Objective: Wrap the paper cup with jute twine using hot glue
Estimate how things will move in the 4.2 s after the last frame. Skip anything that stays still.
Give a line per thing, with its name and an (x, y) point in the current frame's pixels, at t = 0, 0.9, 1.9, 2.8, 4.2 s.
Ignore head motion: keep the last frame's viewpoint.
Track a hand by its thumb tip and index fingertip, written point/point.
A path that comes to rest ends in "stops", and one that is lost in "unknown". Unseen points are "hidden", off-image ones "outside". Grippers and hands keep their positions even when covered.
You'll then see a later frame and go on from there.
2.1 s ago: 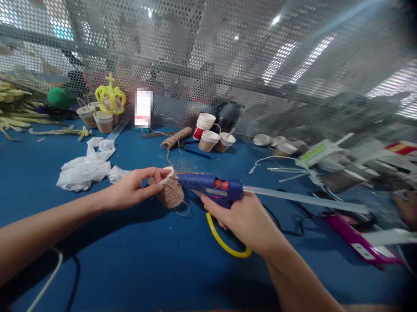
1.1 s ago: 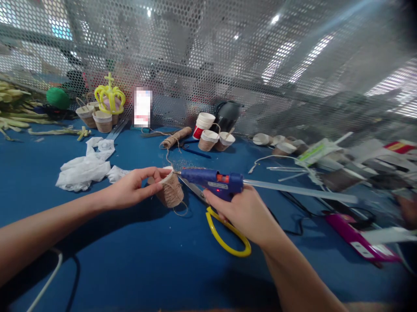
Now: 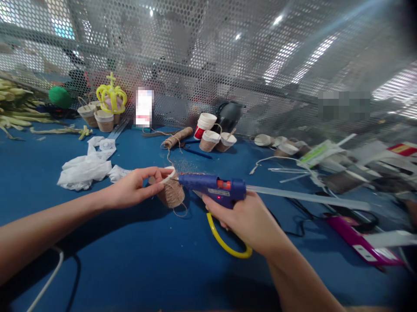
twine-wrapped paper cup: (171, 189) (171, 189) (169, 189) (167, 202) (166, 207)
blue hot glue gun: (218, 187) (218, 184) (232, 161) (221, 178) (221, 178)
jute twine strand: (170, 161) (170, 161) (170, 161) (176, 181) (177, 179)
left hand: (165, 185)/(157, 190) (164, 185)/(157, 191) (164, 183)/(156, 188) (165, 192)/(160, 196) (160, 197)/(162, 202)
right hand: (204, 196)/(218, 212) (207, 192)/(220, 207) (224, 167)/(226, 174) (179, 195)/(181, 201) (179, 188)/(173, 186)

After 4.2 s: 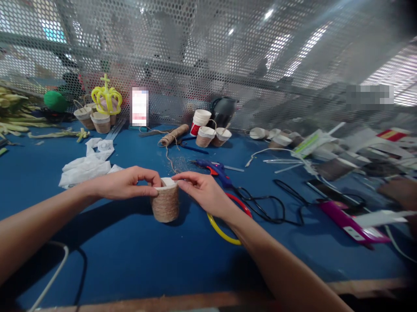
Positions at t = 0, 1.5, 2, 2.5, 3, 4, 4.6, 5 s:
twine-wrapped paper cup: (166, 201) (164, 200) (161, 204) (160, 205) (161, 205) (163, 200) (165, 192) (165, 190)
jute twine strand: (175, 173) (175, 173) (175, 172) (175, 172) (175, 172) (174, 171) (177, 177) (164, 153)
right hand: (177, 182)/(171, 181) (178, 181)/(174, 184) (174, 185)/(171, 188) (173, 188)/(170, 191) (174, 188)/(172, 193) (174, 186)/(170, 183) (177, 203)/(176, 211) (215, 169)/(220, 171)

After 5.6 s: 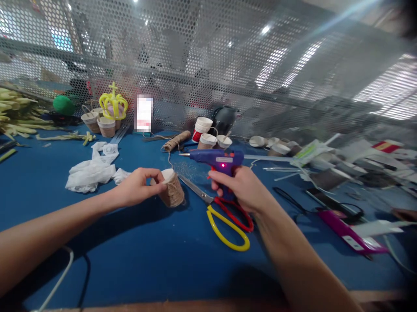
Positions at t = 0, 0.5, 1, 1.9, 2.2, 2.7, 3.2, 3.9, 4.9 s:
blue hot glue gun: (220, 161) (212, 185) (206, 188) (206, 189) (204, 190) (206, 189) (207, 190) (206, 190) (211, 186)
right hand: (208, 172)/(213, 182) (200, 195)/(201, 203) (199, 195)/(192, 198) (204, 199)/(193, 199) (205, 200)/(192, 198) (201, 197)/(193, 199) (206, 197)/(193, 199) (210, 198)/(191, 200) (208, 199)/(196, 195)

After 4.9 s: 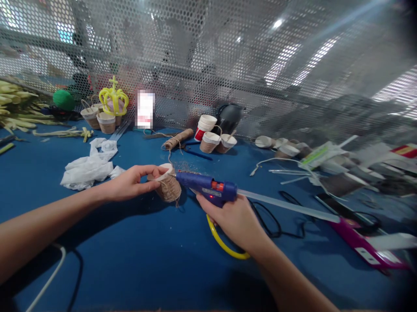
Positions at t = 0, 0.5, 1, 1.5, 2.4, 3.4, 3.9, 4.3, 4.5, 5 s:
blue hot glue gun: (210, 187) (211, 185) (211, 188) (211, 180) (212, 182) (213, 187) (210, 192) (205, 195) (204, 195) (212, 188)
right hand: (207, 201)/(194, 196) (207, 199)/(194, 195) (203, 202)/(194, 198) (201, 187)/(211, 200) (200, 189)/(210, 202) (202, 197)/(204, 205) (202, 201)/(199, 204) (201, 207)/(192, 207) (204, 208)/(191, 207) (206, 202)/(196, 201)

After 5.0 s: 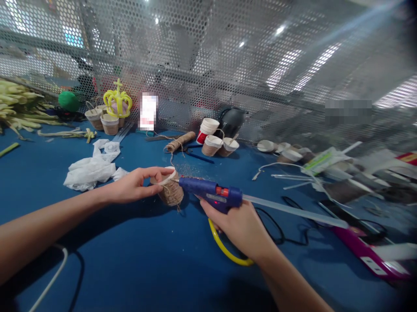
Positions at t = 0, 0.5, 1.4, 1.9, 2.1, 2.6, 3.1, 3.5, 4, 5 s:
twine-wrapped paper cup: (170, 187) (171, 188) (169, 188) (170, 187) (170, 187) (171, 187) (169, 191) (167, 192) (163, 201) (167, 215)
blue hot glue gun: (215, 192) (216, 185) (205, 200) (214, 192) (214, 189) (213, 183) (229, 167) (220, 179) stops
jute twine strand: (172, 161) (172, 161) (172, 161) (172, 161) (172, 161) (172, 161) (172, 161) (172, 161) (172, 174) (187, 180)
left hand: (164, 187)/(156, 191) (163, 187)/(157, 191) (165, 185)/(157, 189) (164, 187)/(157, 189) (163, 187)/(156, 190) (162, 188)/(157, 191) (164, 186)/(156, 190) (164, 185)/(156, 188) (165, 192)/(160, 194) (166, 204)/(164, 206)
right hand: (209, 207)/(198, 205) (208, 192)/(204, 197) (208, 211)/(189, 212) (212, 204)/(200, 200) (210, 199)/(199, 197) (204, 190)/(205, 198) (222, 168)/(222, 180) (221, 173)/(227, 184) (179, 196)/(179, 203) (188, 200)/(189, 206)

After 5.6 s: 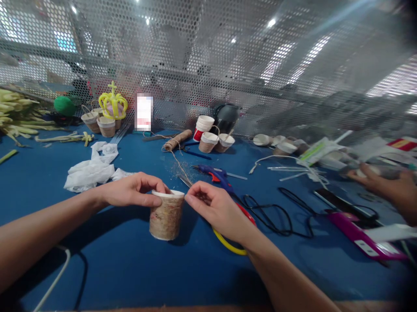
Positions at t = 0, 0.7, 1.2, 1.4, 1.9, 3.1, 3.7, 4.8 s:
twine-wrapped paper cup: (166, 216) (167, 216) (167, 211) (166, 210) (166, 209) (159, 215) (160, 215) (181, 277)
jute twine strand: (184, 177) (183, 175) (182, 176) (182, 176) (181, 176) (180, 178) (178, 178) (186, 198)
left hand: (164, 203)/(162, 206) (161, 201)/(161, 203) (160, 196)/(159, 198) (159, 196)/(157, 198) (158, 193)/(158, 195) (163, 206)/(165, 204) (168, 200)/(164, 204) (178, 280)/(162, 283)
right hand: (186, 196)/(188, 202) (184, 195)/(184, 192) (186, 197)/(176, 194) (186, 197)/(175, 193) (186, 196)/(177, 195) (175, 202)/(163, 196) (173, 199)/(163, 194) (163, 150)/(165, 147)

